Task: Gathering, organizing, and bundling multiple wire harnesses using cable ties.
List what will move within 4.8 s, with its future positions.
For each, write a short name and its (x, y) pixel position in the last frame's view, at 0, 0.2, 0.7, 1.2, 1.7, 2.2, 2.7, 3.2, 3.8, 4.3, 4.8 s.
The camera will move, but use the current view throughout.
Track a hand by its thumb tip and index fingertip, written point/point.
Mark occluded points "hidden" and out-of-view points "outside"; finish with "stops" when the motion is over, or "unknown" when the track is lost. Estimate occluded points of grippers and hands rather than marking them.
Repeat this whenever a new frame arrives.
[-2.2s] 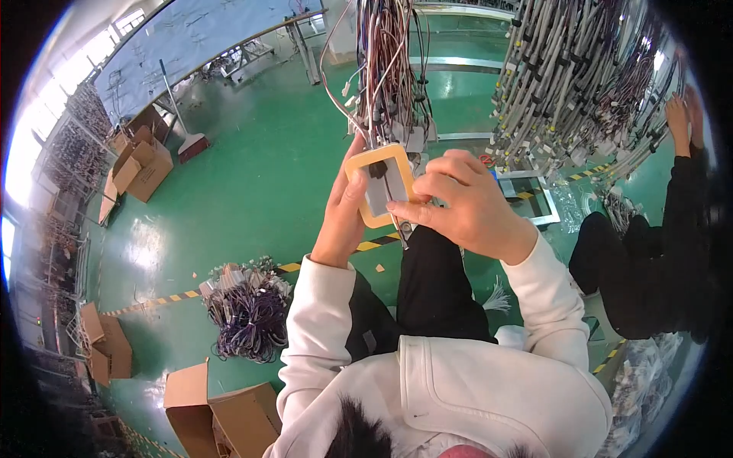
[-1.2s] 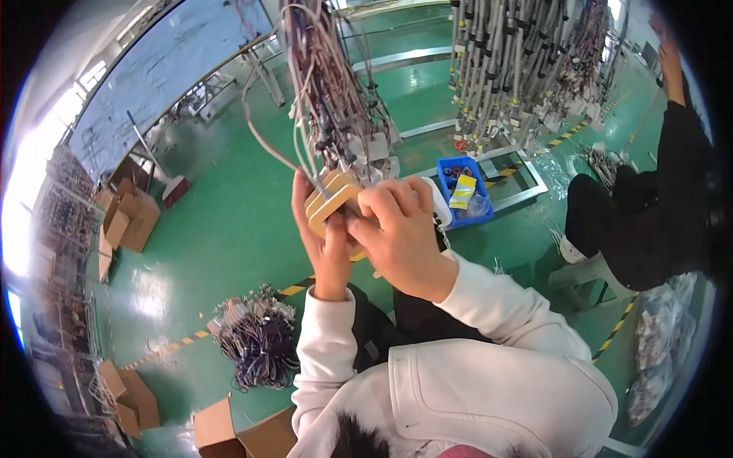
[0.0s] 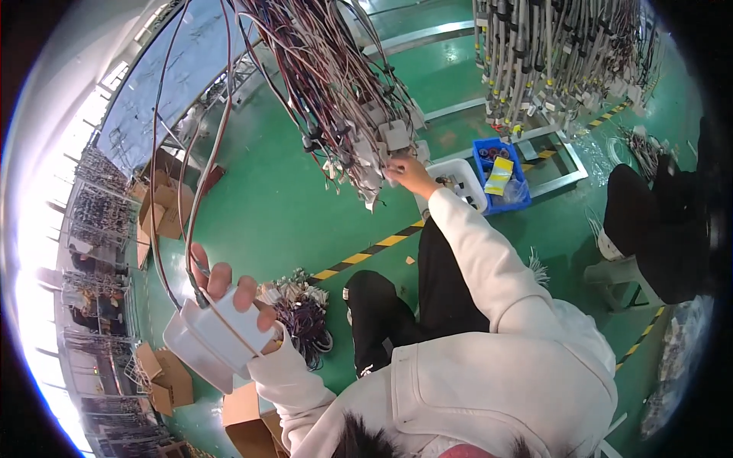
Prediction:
bunch of wire harnesses with white and yellow housings: (215, 335) (211, 330) (216, 321) (207, 337) (210, 346) (141, 382) (163, 346) (251, 294) (283, 280) (321, 260) (324, 253)
single wire harness with white and yellow housing: (395, 169) (413, 183) (508, 240) (463, 191) (456, 186) (449, 182) (442, 177) (489, 249) (367, 372) (376, 293) (351, 263)
left hand: (184, 310)/(196, 243) (181, 307)/(188, 239) (181, 315)/(191, 238) (162, 328)/(175, 251) (162, 326)/(173, 256) (116, 371)/(107, 292) (127, 349)/(135, 269) (241, 304)/(220, 237) (276, 277)/(239, 234) (322, 262)/(278, 216) (319, 253)/(288, 209)
right hand: (389, 169)/(388, 162) (409, 163)/(408, 166) (528, 222)/(519, 221) (466, 220)/(469, 212) (318, 92)/(321, 65) (333, 326)/(327, 323) (451, 142)/(446, 143) (485, 227)/(478, 230) (364, 382)/(323, 363) (363, 297)/(357, 241) (336, 275)/(351, 212)

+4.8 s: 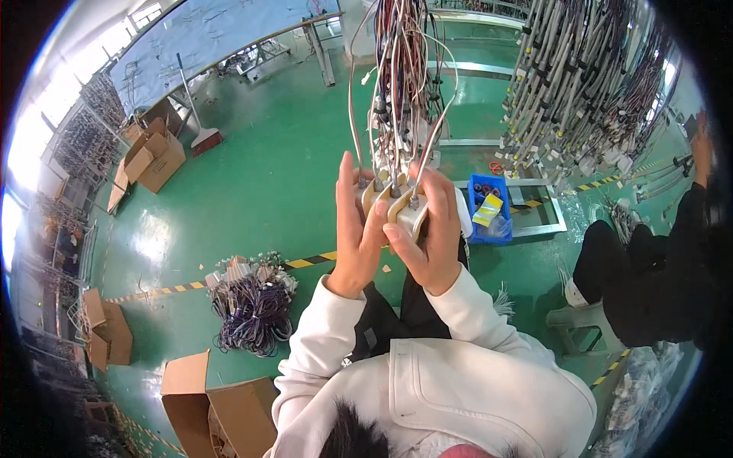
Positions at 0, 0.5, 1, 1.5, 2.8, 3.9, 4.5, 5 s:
bunch of wire harnesses with white and yellow housings: (381, 202) (395, 199) (395, 215) (399, 212) (393, 198) (399, 211) (385, 243) (370, 131)
single wire harness with white and yellow housing: (409, 213) (417, 207) (424, 223) (430, 217) (409, 211) (408, 225) (392, 262) (371, 151)
left hand: (376, 201)/(351, 158) (395, 231)/(361, 158) (405, 257)/(354, 174) (421, 249)/(350, 172) (406, 218)/(370, 165) (403, 238)/(356, 168) (391, 273)/(348, 173) (244, 81)/(313, 81)
right hand: (389, 224)/(424, 169) (398, 227)/(439, 155) (409, 246)/(443, 171) (418, 236)/(442, 163) (422, 229)/(428, 218) (393, 240)/(410, 171) (417, 101)/(381, 120) (319, 14)/(312, 45)

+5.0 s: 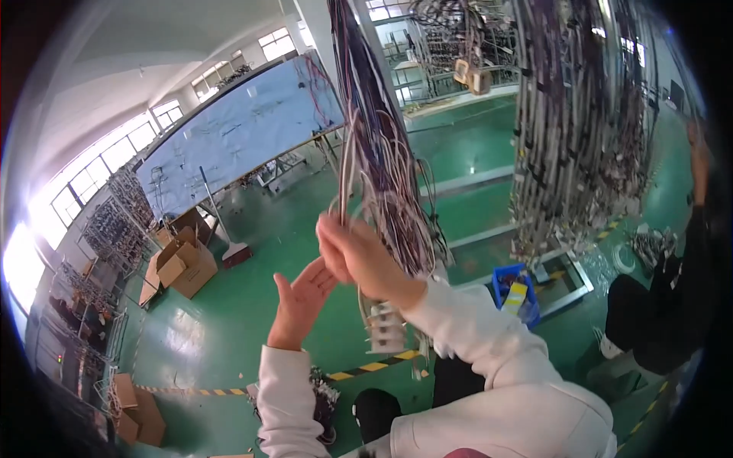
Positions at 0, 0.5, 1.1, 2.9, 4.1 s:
bunch of wire harnesses with white and yellow housings: (385, 326) (316, 295) (153, 260) (156, 258) (121, 229)
single wire harness with white and yellow housing: (387, 343) (272, 324) (142, 275) (145, 272) (109, 248)
left hand: (273, 276)/(331, 253) (315, 175)/(311, 208) (160, 169)/(153, 197) (119, 162)/(125, 177) (104, 162)/(114, 194)
right hand: (325, 218)/(325, 247) (281, 271)/(285, 270) (246, 164)/(237, 173) (531, 205)/(523, 213) (257, 163)/(287, 150)

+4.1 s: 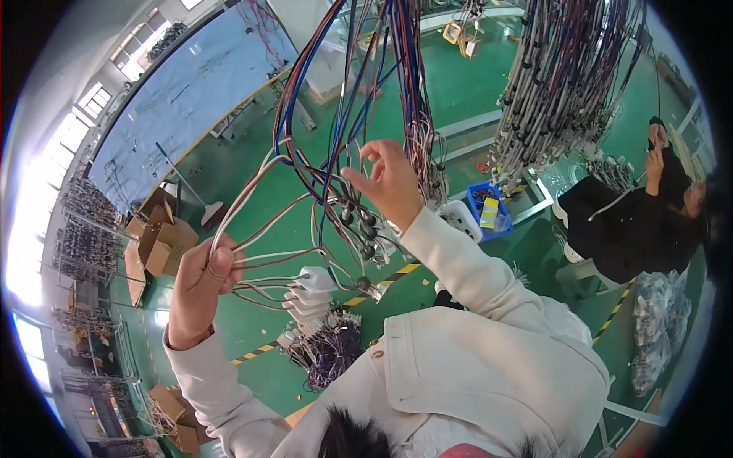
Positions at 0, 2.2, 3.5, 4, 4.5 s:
bunch of wire harnesses with white and yellow housings: (309, 298) (294, 291) (298, 291) (279, 290) (283, 305)
single wire harness with white and yellow housing: (309, 321) (292, 308) (295, 309) (278, 305) (279, 320)
left hand: (224, 246)/(236, 264) (240, 211)/(244, 233) (212, 221)/(220, 242) (220, 217)/(228, 239) (244, 224)/(241, 240)
right hand: (350, 172)/(370, 156) (626, 2)/(633, 47) (392, 201)/(385, 193) (416, 157)/(407, 154) (468, 147)/(461, 148)

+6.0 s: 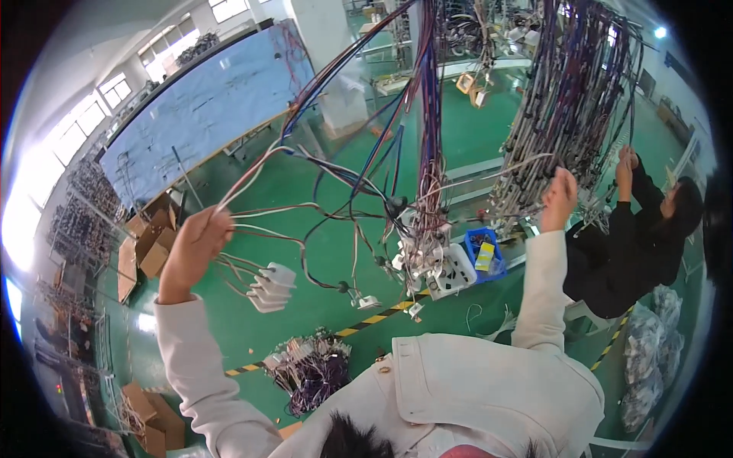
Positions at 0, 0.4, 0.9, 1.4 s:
bunch of wire harnesses with white and yellow housings: (271, 287) (270, 291) (277, 305) (299, 284)
single wire harness with white and yellow housing: (266, 302) (266, 307) (272, 321) (295, 301)
gray-sleeved wire harness branch: (538, 158) (594, 141) (558, 219) hidden
left hand: (223, 214)/(226, 234) (221, 207)/(226, 224) (226, 202)/(226, 220) (204, 177)/(205, 208)
right hand: (560, 171)/(559, 170) (622, 159)/(612, 153) (554, 231)/(551, 243) (536, 225)/(541, 219)

